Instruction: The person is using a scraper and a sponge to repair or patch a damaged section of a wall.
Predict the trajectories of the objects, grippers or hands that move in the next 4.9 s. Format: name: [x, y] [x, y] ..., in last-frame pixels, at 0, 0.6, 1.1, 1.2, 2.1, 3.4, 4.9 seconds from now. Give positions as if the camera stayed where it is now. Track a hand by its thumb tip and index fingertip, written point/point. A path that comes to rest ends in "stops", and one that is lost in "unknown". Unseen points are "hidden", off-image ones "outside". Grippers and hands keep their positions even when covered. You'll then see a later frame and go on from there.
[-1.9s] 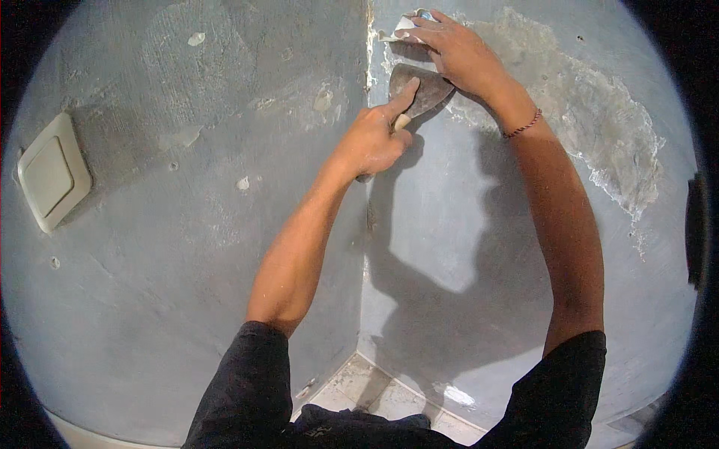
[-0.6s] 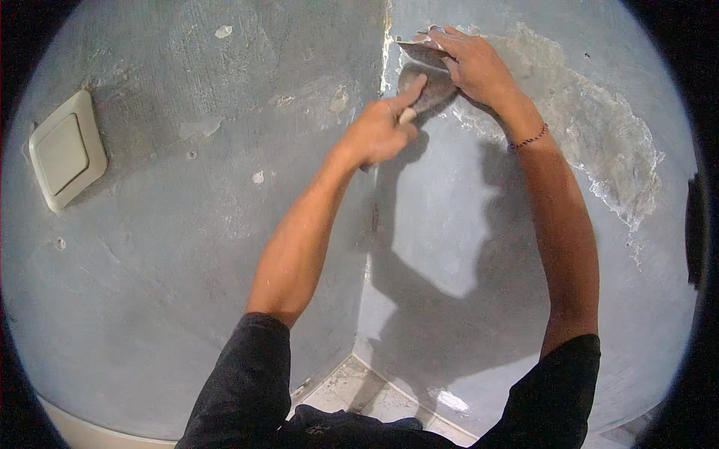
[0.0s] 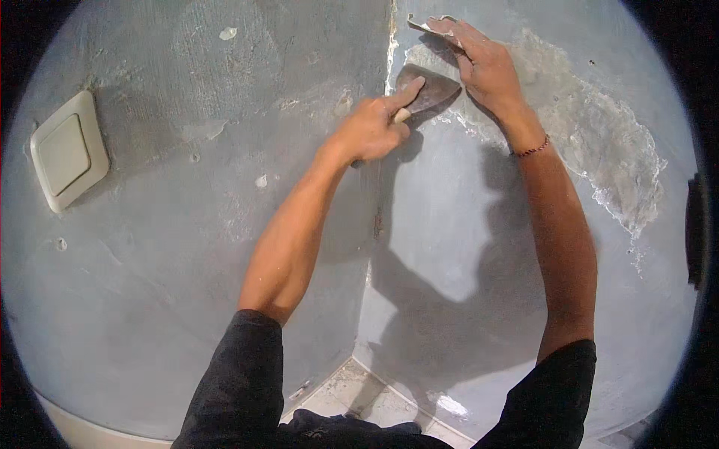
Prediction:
metal scraper with wooden handle: [425, 95] [422, 80] [423, 87] [424, 85] [421, 87] [427, 132] [375, 242]
folded sandpaper pad with white and blue backing: [436, 29] [432, 30] [437, 29] [437, 28] [434, 29] [446, 26] [415, 115]
left hand: [399, 132]/[418, 86] [407, 124]/[423, 76] [415, 123]/[417, 76] [417, 122]/[419, 75] [416, 121]/[415, 71] [405, 174]/[420, 119] [365, 282]/[373, 233]
right hand: [461, 48]/[436, 19] [453, 46]/[429, 22] [460, 48]/[447, 20] [460, 47]/[448, 20] [456, 47]/[446, 22] [465, 36]/[447, 20] [426, 121]/[414, 100]

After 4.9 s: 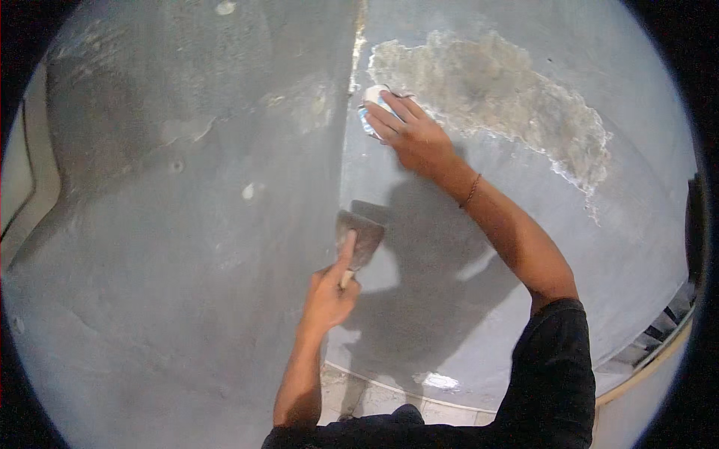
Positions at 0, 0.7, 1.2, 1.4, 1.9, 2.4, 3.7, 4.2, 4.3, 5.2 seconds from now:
metal scraper with wooden handle: [357, 241] [369, 227] [367, 234] [380, 204] [430, 171] [434, 187] [504, 136] [488, 144] [487, 150] [497, 166]
folded sandpaper pad with white and blue backing: [383, 110] [460, 28] [531, 66] [477, 117] [606, 171] [614, 138] [579, 139] [585, 122] [569, 147] [571, 153]
left hand: [353, 283]/[354, 233] [362, 266]/[363, 218] [355, 273]/[358, 224] [371, 246]/[374, 195] [409, 210]/[429, 157] [412, 227]/[435, 177] [476, 177]/[506, 128] [461, 182]/[488, 136] [459, 187]/[486, 140] [469, 199]/[496, 154]
right hand: [395, 116]/[382, 95] [437, 55]/[426, 30] [493, 98]/[486, 73] [543, 144]/[551, 125] [563, 173]/[572, 152] [590, 149]/[607, 134] [568, 148]/[581, 128] [560, 134]/[573, 112] [551, 143]/[568, 123] [552, 156]/[568, 135]

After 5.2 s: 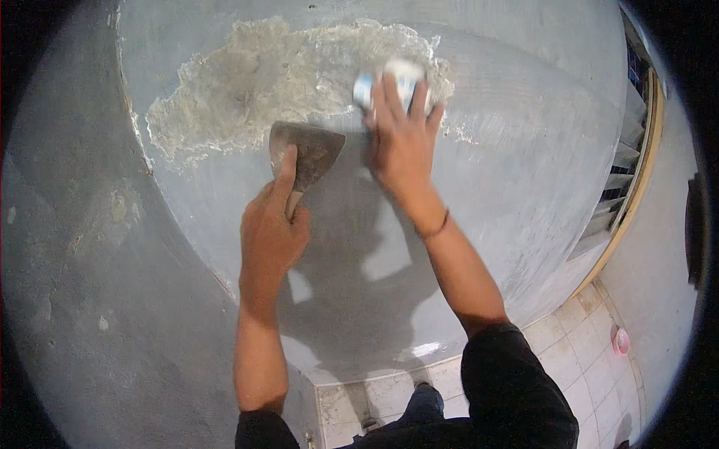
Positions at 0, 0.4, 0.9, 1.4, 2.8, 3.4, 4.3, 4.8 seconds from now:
metal scraper with wooden handle: [303, 156] [291, 153] [285, 167] [325, 316] [359, 351] [267, 186] [313, 154] [314, 150]
folded sandpaper pad with white and blue backing: [393, 86] [385, 92] [440, 177] [459, 290] [415, 319] [410, 317] [401, 307] [421, 307]
left hand: [294, 206]/[292, 147] [281, 211]/[279, 147] [276, 225]/[272, 160] [324, 353]/[309, 314] [360, 386]/[349, 351] [278, 253]/[259, 189] [332, 191]/[309, 145] [332, 195]/[310, 146]
right hand: [372, 104]/[379, 69] [365, 113]/[369, 80] [422, 211]/[432, 178] [454, 303]/[455, 286] [417, 330]/[413, 318] [412, 329]/[409, 317] [405, 316]/[403, 307] [426, 315]/[423, 310]

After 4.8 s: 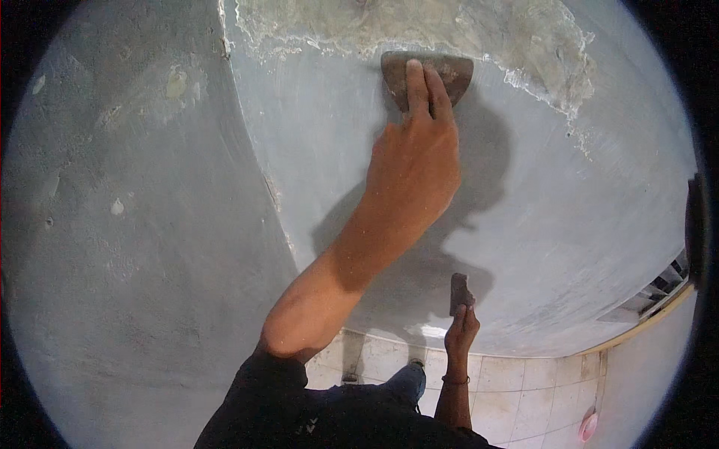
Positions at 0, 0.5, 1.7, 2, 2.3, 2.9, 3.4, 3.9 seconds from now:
left hand: [430, 139]/[424, 78] [434, 136]/[425, 77] [416, 145]/[418, 82] [424, 140]/[423, 77] [412, 143]/[418, 82] [416, 140]/[419, 77] stops

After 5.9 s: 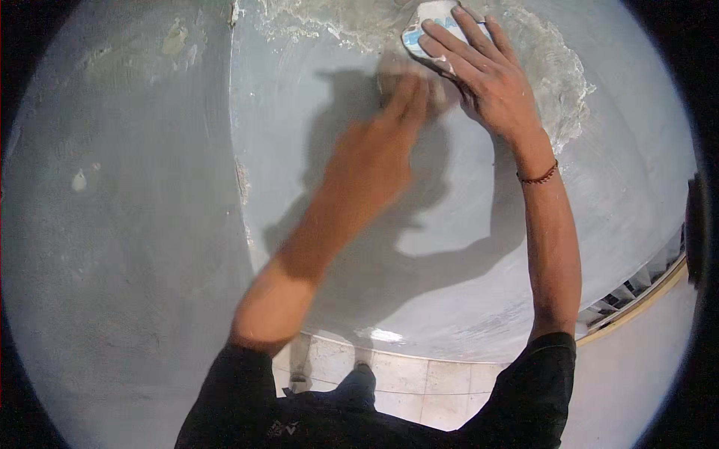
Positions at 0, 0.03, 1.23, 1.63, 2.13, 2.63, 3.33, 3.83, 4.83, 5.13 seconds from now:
metal scraper with wooden handle: [411, 90] [413, 75] [422, 94] [421, 99] [424, 98] [428, 83] [429, 103] [430, 102] [437, 98] [436, 114]
folded sandpaper pad with white and blue backing: [440, 35] [442, 32] [464, 20] [482, 24] [480, 23] [480, 22] [480, 22] [480, 21] [477, 22] [488, 21]
left hand: [391, 142]/[417, 82] [390, 144]/[417, 84] [387, 150]/[427, 93] [385, 149]/[429, 93] [389, 152]/[433, 92] [388, 142]/[431, 84] [391, 153]/[435, 98] [394, 149]/[438, 97] [404, 150]/[442, 97] [404, 160]/[443, 107]
right hand: [451, 68]/[426, 35] [452, 69]/[428, 34] [480, 50]/[460, 25] [490, 49]/[476, 24] [490, 47]/[478, 25] [487, 45]/[479, 26] [489, 47]/[482, 27] [490, 45]/[484, 25] [485, 47]/[480, 27] [491, 50]/[491, 29]

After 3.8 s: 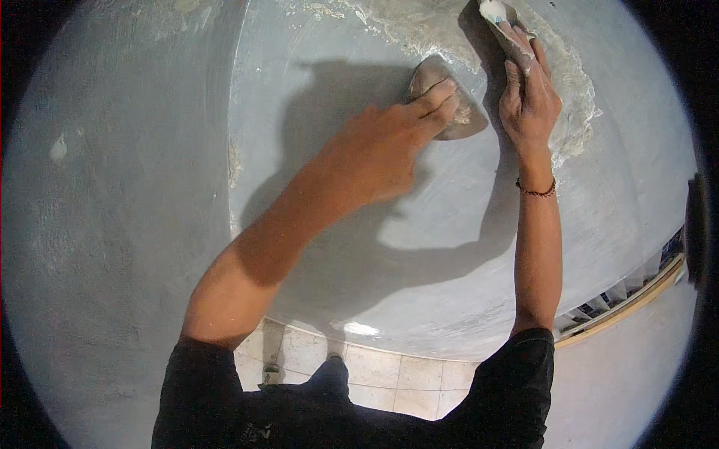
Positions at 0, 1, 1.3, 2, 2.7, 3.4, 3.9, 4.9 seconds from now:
metal scraper with wooden handle: [445, 101] [452, 98] [449, 114] [456, 92] [459, 86] [455, 86] [448, 95] [373, 70]
folded sandpaper pad with white and blue backing: [506, 31] [504, 32] [514, 33] [519, 34] [529, 40] [527, 38] [524, 34] [539, 41]
left hand: [401, 144]/[454, 97] [411, 146]/[457, 99] [410, 156]/[457, 108] [416, 150]/[459, 98] [452, 142]/[459, 91] [451, 142]/[456, 88] [436, 137]/[451, 86] [348, 127]/[377, 69]
right hand: [511, 56]/[509, 36] [506, 57]/[505, 37] [511, 60]/[515, 41] [521, 60]/[525, 42] [531, 60]/[535, 48] [529, 60]/[530, 45] [527, 62]/[532, 47] [538, 66]/[542, 51]

